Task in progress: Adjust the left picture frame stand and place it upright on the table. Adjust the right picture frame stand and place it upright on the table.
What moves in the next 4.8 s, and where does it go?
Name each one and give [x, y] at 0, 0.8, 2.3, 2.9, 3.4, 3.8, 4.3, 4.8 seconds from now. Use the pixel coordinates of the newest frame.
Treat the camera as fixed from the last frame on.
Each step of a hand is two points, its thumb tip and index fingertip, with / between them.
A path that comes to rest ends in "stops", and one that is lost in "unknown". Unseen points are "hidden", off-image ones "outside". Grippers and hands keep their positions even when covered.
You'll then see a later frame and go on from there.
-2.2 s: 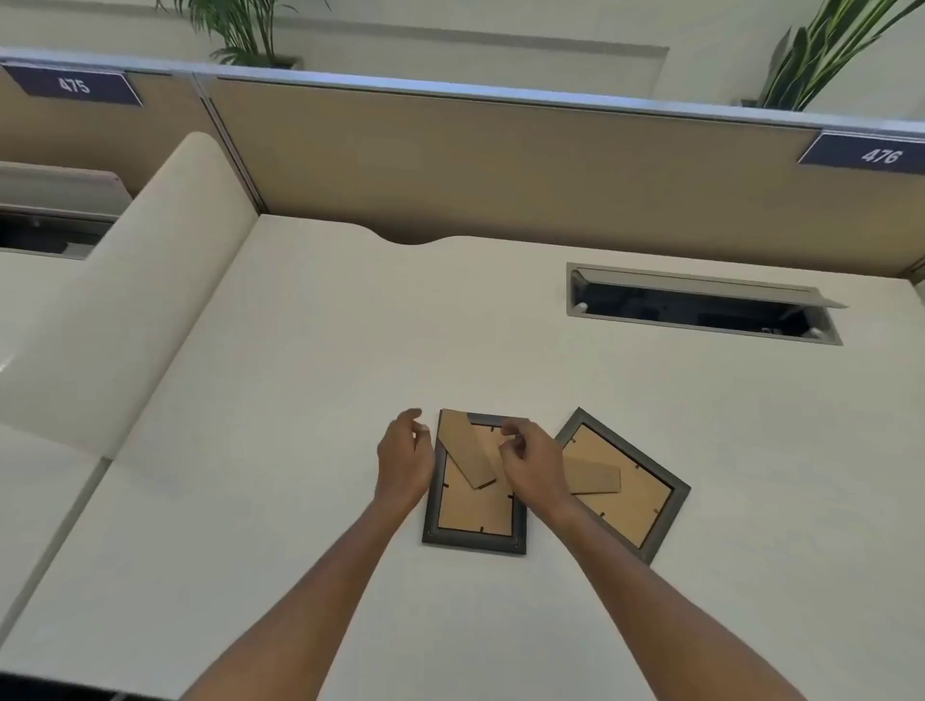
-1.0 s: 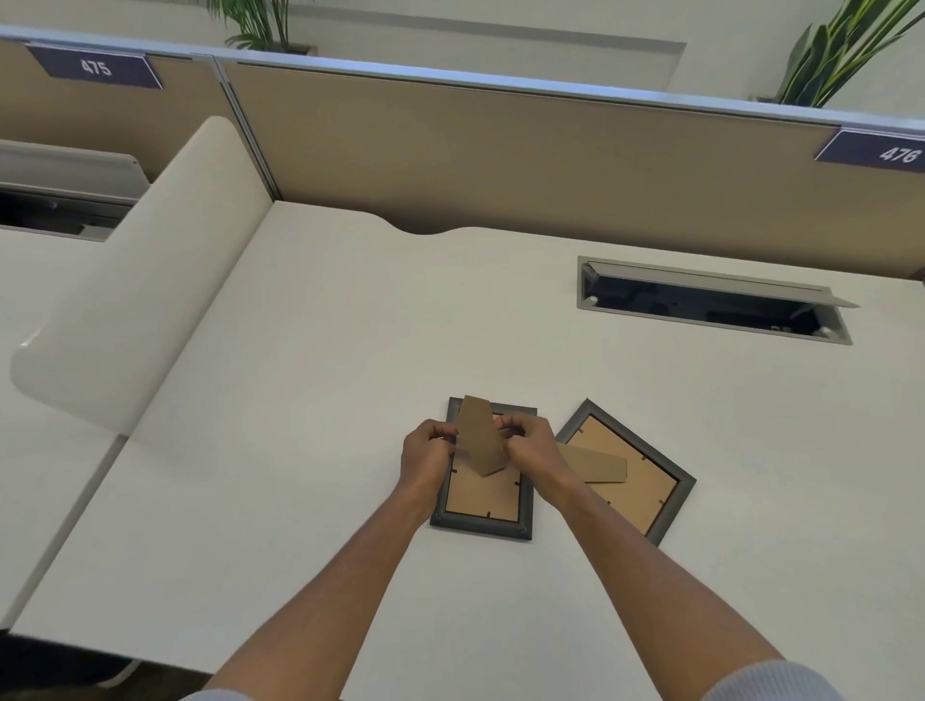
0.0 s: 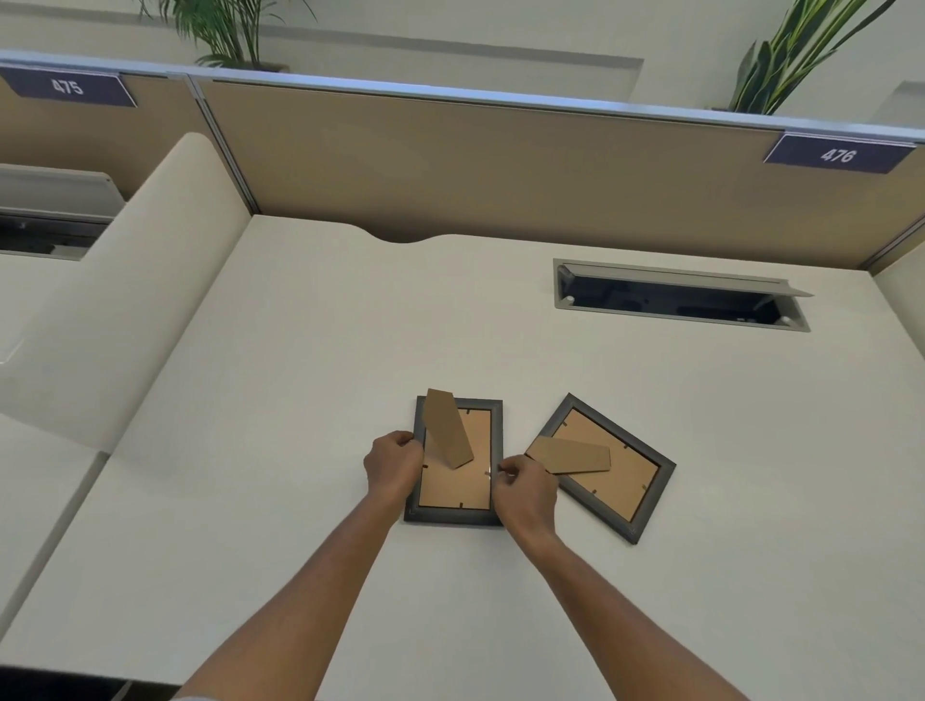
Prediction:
dark picture frame with teal donut print: [457, 460] [447, 428] [443, 401] stops
left hand: [413, 452]/[423, 440] [401, 414]/[402, 406] [388, 390]/[394, 415] [381, 380]/[393, 407] [396, 437]/[417, 445] [513, 455]/[535, 467] [530, 452]/[541, 466] [527, 407]/[535, 434]
right hand: [505, 477]/[499, 466] [502, 441]/[497, 426] [490, 401]/[495, 387] [487, 399]/[490, 392] [564, 409]/[558, 408] [629, 422]/[622, 420] [626, 435]/[617, 428] [642, 473]/[633, 467]

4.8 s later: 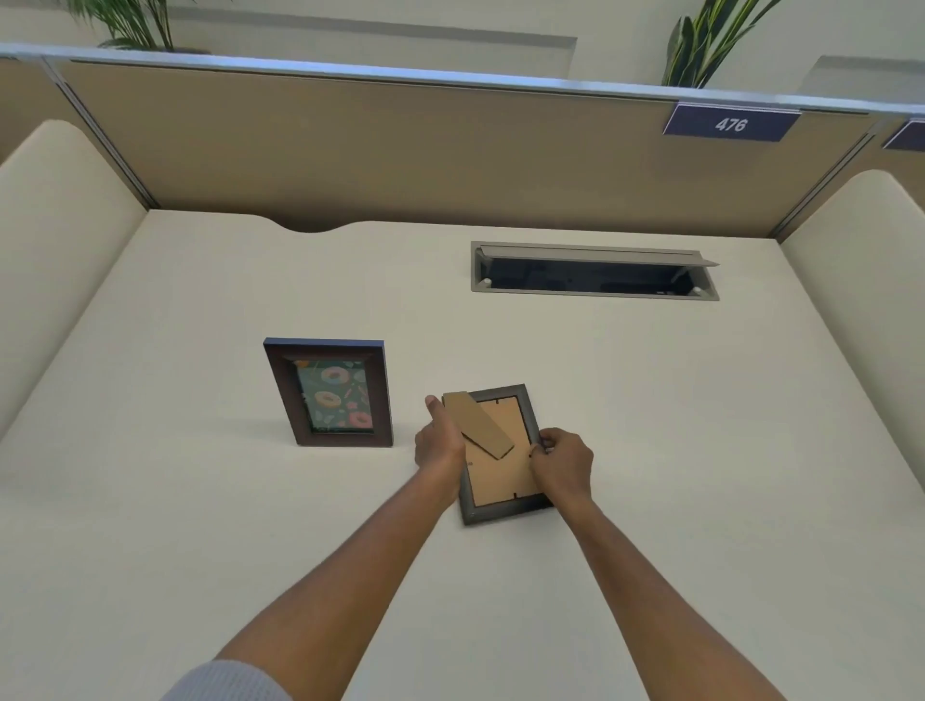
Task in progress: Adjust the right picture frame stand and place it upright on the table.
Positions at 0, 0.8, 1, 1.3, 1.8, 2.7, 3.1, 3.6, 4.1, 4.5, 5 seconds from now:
dark picture frame with yellow emoji print: [500, 452] [491, 455] [491, 456] [492, 454] [492, 455] [489, 432] [495, 402] [479, 393] [471, 394] stops
left hand: [423, 394]/[443, 421] [421, 399]/[462, 418] [424, 401]/[466, 421] [424, 399]/[466, 420] [415, 400]/[454, 415] [437, 435]/[456, 426] [432, 407]/[442, 405] [431, 388]/[439, 398] [413, 389]/[424, 402] [414, 392]/[422, 411] [420, 402]/[414, 398]
right hand: [545, 451]/[540, 446] [511, 438]/[499, 430] [516, 443]/[500, 432] [520, 446]/[503, 432] [527, 440]/[515, 430] [545, 442]/[533, 423] [539, 418]/[533, 397] [529, 404]/[521, 402] [522, 400]/[516, 403] [521, 397]/[514, 404] [516, 405]/[519, 405]

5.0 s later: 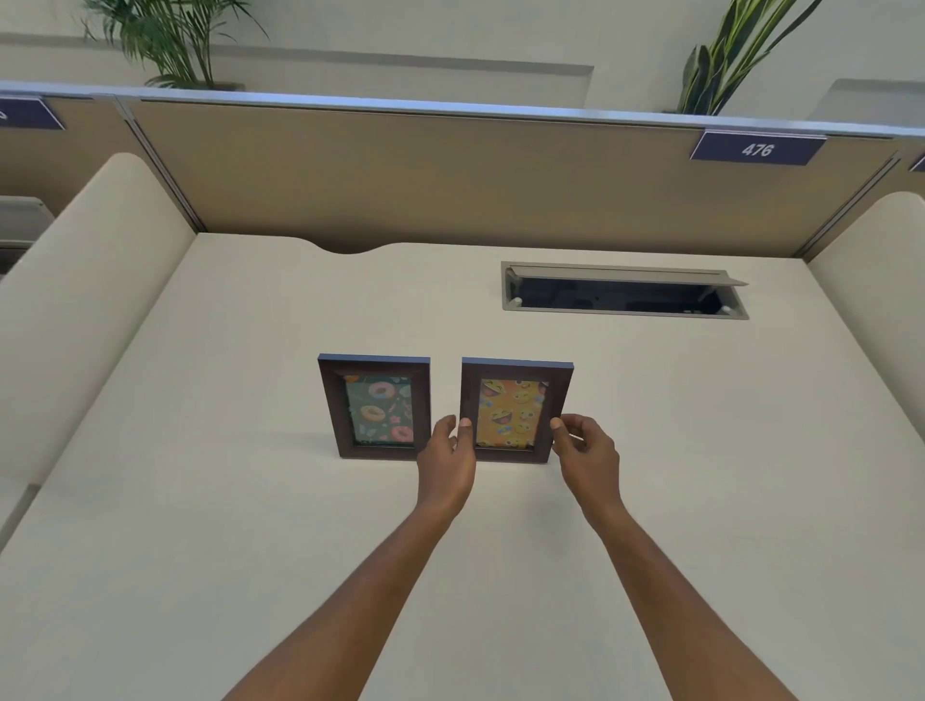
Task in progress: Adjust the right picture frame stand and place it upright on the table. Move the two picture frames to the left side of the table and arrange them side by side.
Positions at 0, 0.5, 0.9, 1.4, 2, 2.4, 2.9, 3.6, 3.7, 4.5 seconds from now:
dark picture frame with teal donut print: [379, 408] [379, 408] [379, 408] [378, 401] [294, 305] [251, 272] [242, 269] stops
left hand: [464, 416]/[455, 413] [392, 405]/[410, 399] [293, 406]/[307, 402] [318, 408]/[346, 417] [238, 324]/[262, 335] [201, 294]/[228, 306] [195, 294]/[221, 304] [212, 314]/[220, 317] [213, 318]/[217, 318] [385, 412]/[383, 396]
right hand: [556, 421]/[557, 421] [496, 475]/[499, 467] [425, 442]/[435, 429] [419, 421]/[417, 415] [335, 313]/[332, 318] [293, 276]/[286, 282] [286, 278]/[285, 279] [298, 293]/[297, 290] [298, 295]/[296, 292] [390, 455]/[391, 439]

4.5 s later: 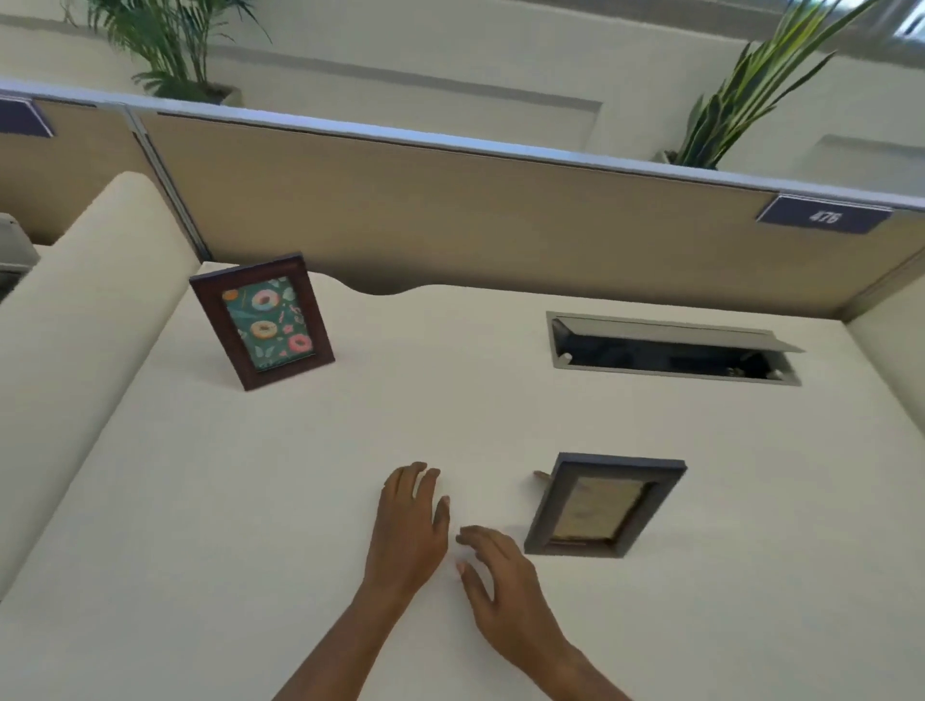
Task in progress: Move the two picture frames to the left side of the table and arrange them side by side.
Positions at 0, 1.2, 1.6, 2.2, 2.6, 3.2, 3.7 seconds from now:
dark picture frame with yellow emoji print: [600, 506] [587, 475] [505, 388] [393, 300] [378, 289] [371, 293] [366, 296]
left hand: [442, 497]/[434, 474] [518, 502]/[518, 482] [449, 421]/[445, 407] [356, 345]/[345, 331] [349, 338]/[333, 324] [367, 363]/[335, 349] [387, 371]/[344, 364]
right hand: [460, 560]/[453, 534] [622, 508]/[611, 491] [541, 420]/[534, 405] [439, 327]/[436, 320] [420, 317]/[416, 312] [415, 318]/[412, 314] [410, 318]/[408, 314]

